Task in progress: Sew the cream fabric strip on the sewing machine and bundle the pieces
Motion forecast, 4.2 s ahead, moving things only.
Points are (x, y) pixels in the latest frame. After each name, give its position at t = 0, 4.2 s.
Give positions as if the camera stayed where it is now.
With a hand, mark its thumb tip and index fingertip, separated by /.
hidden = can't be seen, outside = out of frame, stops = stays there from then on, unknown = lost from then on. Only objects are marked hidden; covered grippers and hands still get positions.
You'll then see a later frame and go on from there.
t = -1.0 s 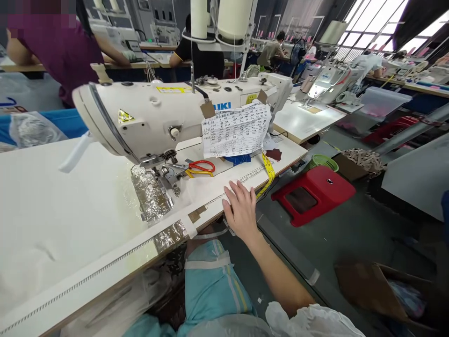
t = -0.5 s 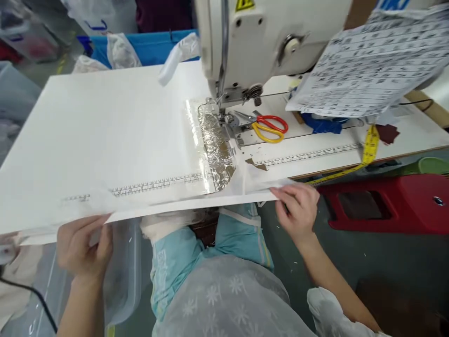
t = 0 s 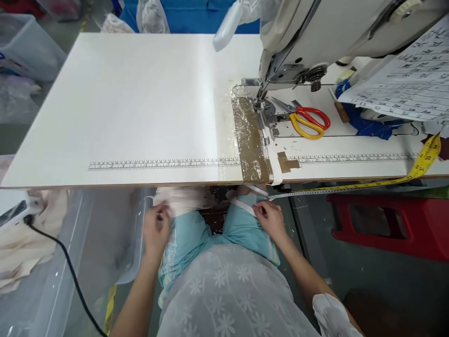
left hand: (165, 210)/(165, 204) (176, 182)/(175, 160)
right hand: (255, 204)/(258, 212) (308, 181)/(316, 163)

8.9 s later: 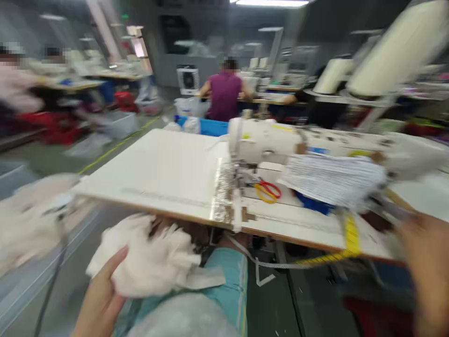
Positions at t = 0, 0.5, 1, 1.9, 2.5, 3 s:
bundle of cream fabric strips: hidden (110, 278) (94, 289) (66, 308) (53, 303) (64, 306)
white paper ticket: hidden (154, 242) (116, 267) (108, 292) (93, 277) (111, 262)
single cream fabric piece: hidden hidden hidden hidden (75, 251) (50, 221)

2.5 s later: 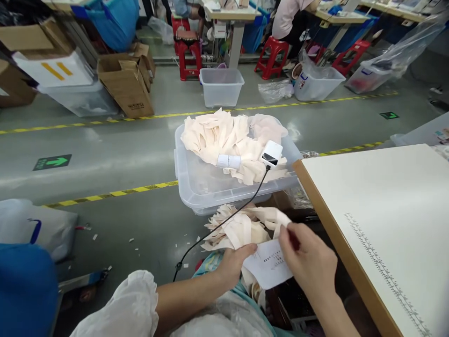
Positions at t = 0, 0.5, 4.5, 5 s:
bundle of cream fabric strips: (237, 234) (237, 241) (272, 272) (262, 260)
white paper ticket: (270, 263) (283, 264) (272, 291) (270, 260)
single cream fabric piece: (272, 219) (259, 158) (263, 179) (263, 179)
left hand: (260, 245)/(258, 242) (261, 251)/(255, 245) (277, 285)/(271, 274) (274, 249)/(267, 259)
right hand: (284, 224)/(284, 233) (274, 128)/(272, 128) (301, 280)/(292, 273) (272, 268)/(269, 262)

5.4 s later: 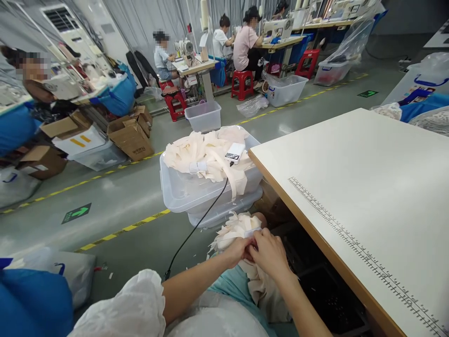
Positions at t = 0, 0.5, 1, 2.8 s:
white paper ticket: (250, 238) (248, 241) (250, 234) (243, 246)
left hand: (257, 237)/(258, 244) (247, 254)/(245, 258) (248, 247)/(247, 241) (247, 223)/(252, 226)
right hand: (254, 243)/(254, 242) (254, 248)/(250, 248) (254, 251)/(249, 242) (245, 240)/(245, 243)

